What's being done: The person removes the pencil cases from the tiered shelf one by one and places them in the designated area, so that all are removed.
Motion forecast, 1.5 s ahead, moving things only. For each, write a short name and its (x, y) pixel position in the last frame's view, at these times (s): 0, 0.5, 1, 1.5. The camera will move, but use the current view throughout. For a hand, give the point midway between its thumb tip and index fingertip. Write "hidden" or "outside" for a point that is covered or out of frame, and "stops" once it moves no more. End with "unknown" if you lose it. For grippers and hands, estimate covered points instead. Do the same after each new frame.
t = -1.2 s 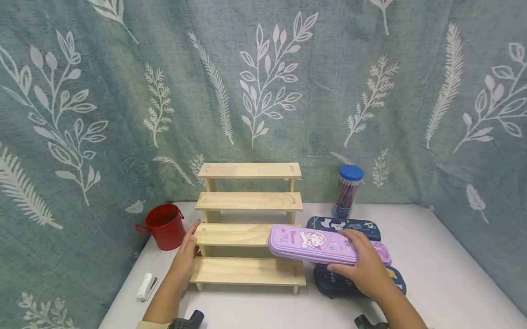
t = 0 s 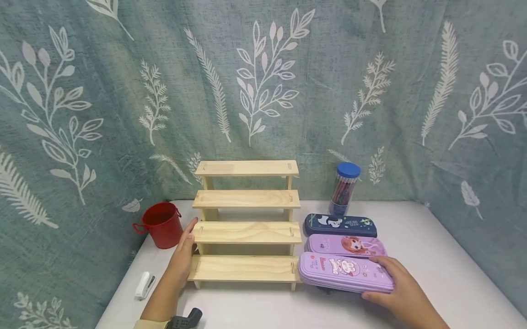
lavender pencil case with white bunny: (346, 271) (360, 285) (359, 304) (357, 310)
right hand: (367, 271) (382, 285) (382, 298) (378, 308)

